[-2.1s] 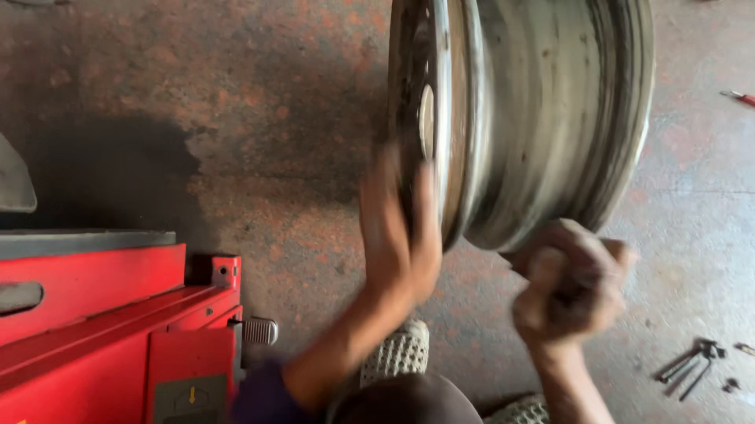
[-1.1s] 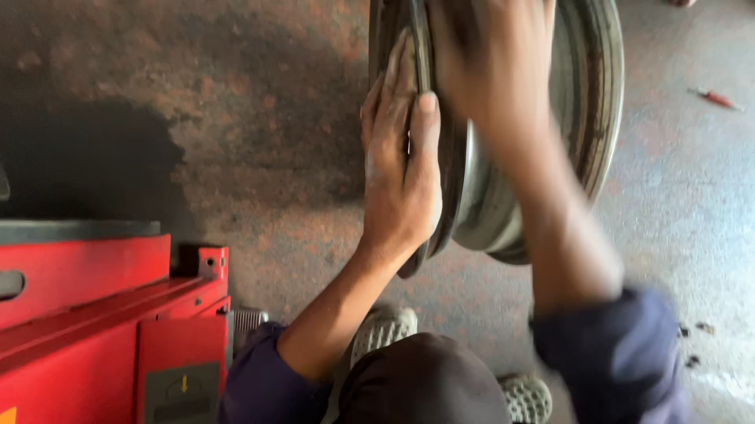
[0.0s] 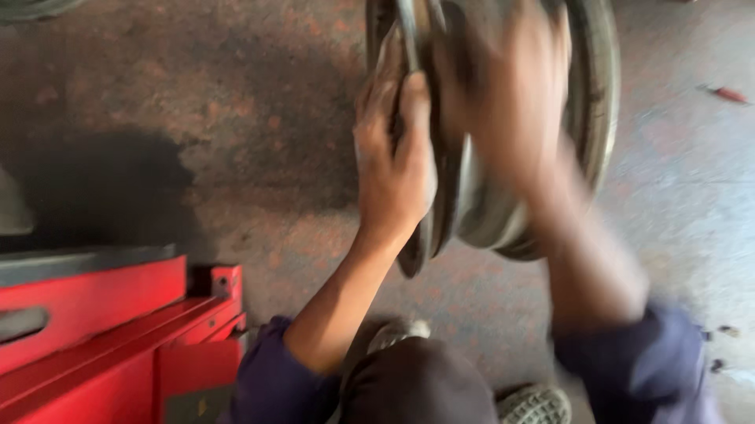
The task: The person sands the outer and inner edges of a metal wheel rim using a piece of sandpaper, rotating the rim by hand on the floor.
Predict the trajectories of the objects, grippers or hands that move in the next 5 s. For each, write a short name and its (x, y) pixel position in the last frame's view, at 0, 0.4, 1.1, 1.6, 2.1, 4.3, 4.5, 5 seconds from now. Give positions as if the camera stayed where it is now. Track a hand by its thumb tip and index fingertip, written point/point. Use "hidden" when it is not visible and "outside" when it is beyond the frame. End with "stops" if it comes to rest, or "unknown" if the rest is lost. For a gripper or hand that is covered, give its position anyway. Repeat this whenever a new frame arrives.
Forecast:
metal wheel rim: (491, 120) (494, 101) (520, 107) (549, 97) (625, 151) (593, 144) (586, 147) (583, 137)
brown sandpaper piece: (465, 65) (451, 192) (669, 170) outside outside (503, 239) (513, 195) (591, 96)
left hand: (422, 74)/(408, 31) (397, 49)/(415, 70) (452, 135)/(387, 71) outside (517, 160)/(508, 96) (503, 161)/(505, 119) (504, 131)/(508, 91) (468, 219)/(467, 220)
right hand: (455, 73)/(467, 50) (440, 157)/(440, 137) (661, 172)/(694, 163) outside outside (497, 198)/(511, 168) (521, 180)/(527, 147) (569, 74)/(596, 55)

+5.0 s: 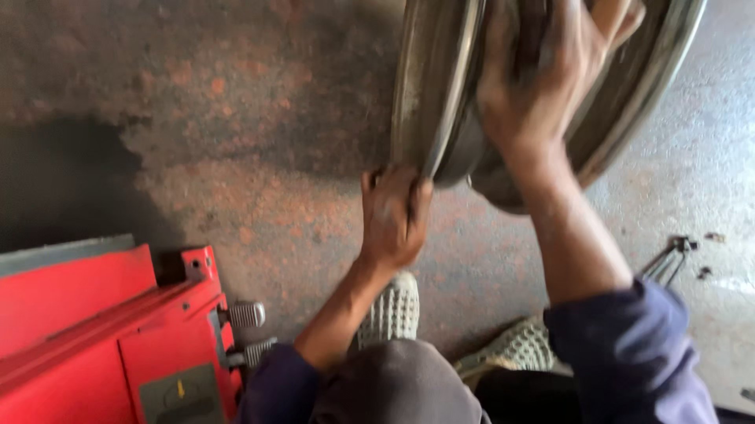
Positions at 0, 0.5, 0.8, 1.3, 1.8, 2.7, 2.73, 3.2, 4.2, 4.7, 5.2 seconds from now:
metal wheel rim: (531, 77) (489, 78) (482, 63) (513, 33) (509, 19) (487, 13) (488, 17) (480, 18) (492, 8) (474, 4) (471, 1)
brown sandpaper piece: (531, 29) (478, 38) (446, 42) outside (457, 86) (451, 150) (450, 155) (441, 197) (501, 94) (448, 78) outside
left hand: (428, 180)/(429, 182) (430, 73)/(363, 11) (410, 40)/outside (412, 0)/outside outside outside outside outside (400, 76)/(412, 100) outside outside

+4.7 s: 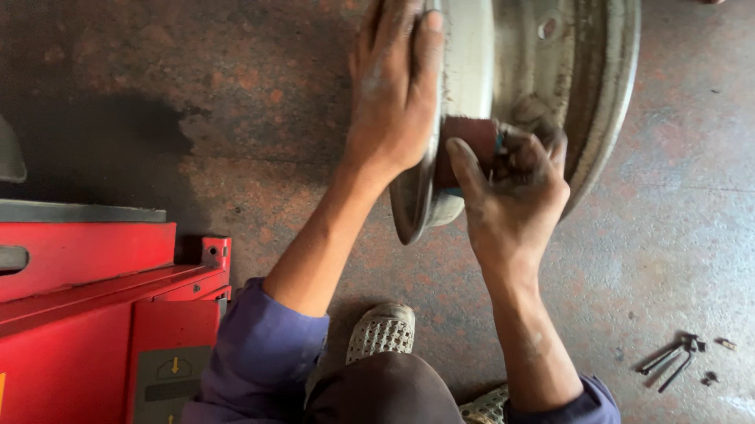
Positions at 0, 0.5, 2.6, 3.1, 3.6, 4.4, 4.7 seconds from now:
metal wheel rim: (507, 88) (505, 86) hidden (480, 80) (475, 76) (465, 68) (482, 76)
brown sandpaper piece: (470, 147) (468, 61) (514, 164) (533, 58) (543, 52) (441, 134) (453, 147)
right hand: (455, 150)/(486, 128) (466, 58)/(486, 22) (500, 131)/(524, 129) (532, 75)/(559, 30) (521, 58)/(542, 42) (428, 108)/(454, 102) unknown

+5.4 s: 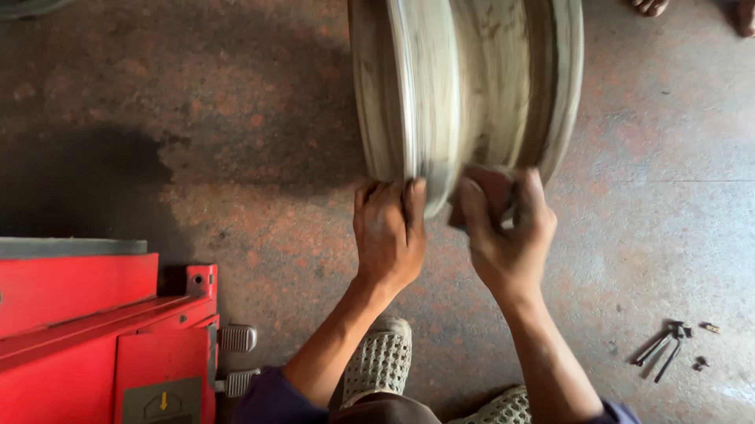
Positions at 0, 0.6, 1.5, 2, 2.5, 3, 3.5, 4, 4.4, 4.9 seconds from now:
metal wheel rim: (468, 82) (462, 102) (457, 106) (465, 102) (464, 92) (445, 94) (441, 85) (442, 92) (448, 85) (447, 83)
brown sandpaper piece: (486, 196) (425, 154) hidden hidden (494, 196) (413, 138) (407, 118) (408, 105) (408, 95) (409, 82)
left hand: (418, 184)/(423, 198) (375, 70)/(370, 27) (376, 58)/(387, 32) (378, 31)/(398, 38) (400, 188)/(389, 175) (382, 163)/(399, 189) (364, 9)/outside (361, 22)/outside (370, 20)/outside outside
right hand: (470, 187)/(485, 182) (417, 109)/(434, 81) unknown

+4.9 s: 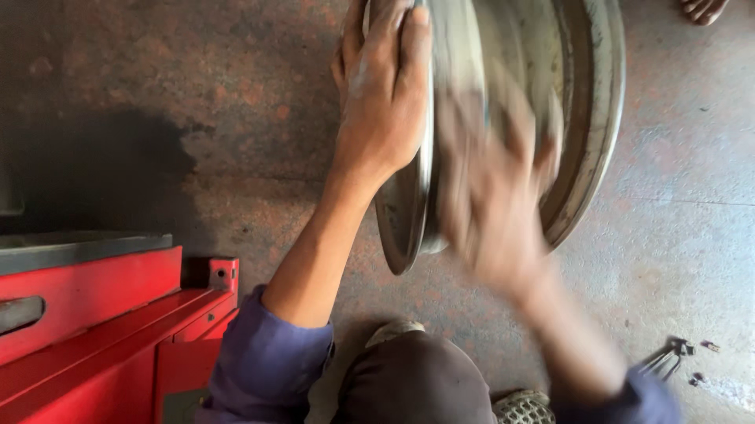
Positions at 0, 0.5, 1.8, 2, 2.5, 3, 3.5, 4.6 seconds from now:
metal wheel rim: (495, 115) (491, 109) (488, 127) (484, 141) (480, 134) (466, 125) stops
brown sandpaper piece: (462, 118) (454, 160) (455, 187) (453, 201) (441, 157) (429, 188) (427, 138) hidden
left hand: (421, 21)/outside (407, 11)/(403, 9) (418, 144)/(386, 83) (404, 288)/(407, 267) (389, 89)/(391, 103) (374, 44)/(375, 6) outside outside
right hand: (454, 177)/(447, 111) (408, 209)/(427, 141) (440, 237)/(438, 175) (445, 258)/(439, 193) (421, 223)/(410, 154) (402, 217)/(398, 156) (409, 184)/(407, 125) (413, 129)/(415, 70)

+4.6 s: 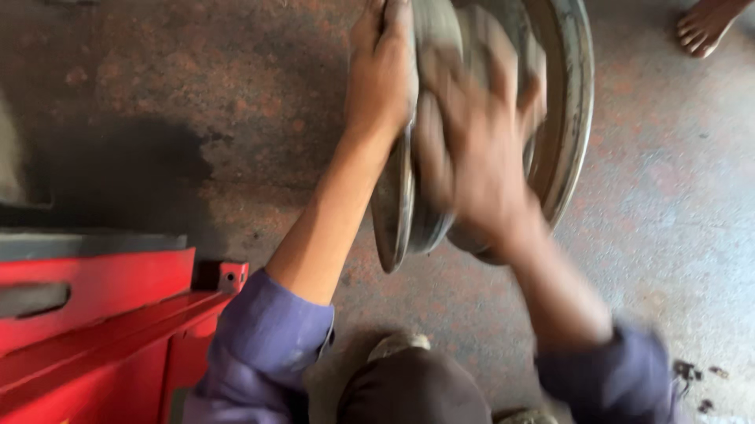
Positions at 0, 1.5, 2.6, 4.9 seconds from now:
metal wheel rim: (481, 118) (478, 124) (512, 130) (533, 217)
brown sandpaper piece: hidden outside (719, 128) (695, 184)
left hand: outside (410, 151)/(373, 105) (374, 90)/(340, 41) (498, 154)/(479, 126)
right hand: (428, 120)/(431, 66) outside (677, 122)/(676, 114) (641, 193)/(660, 184)

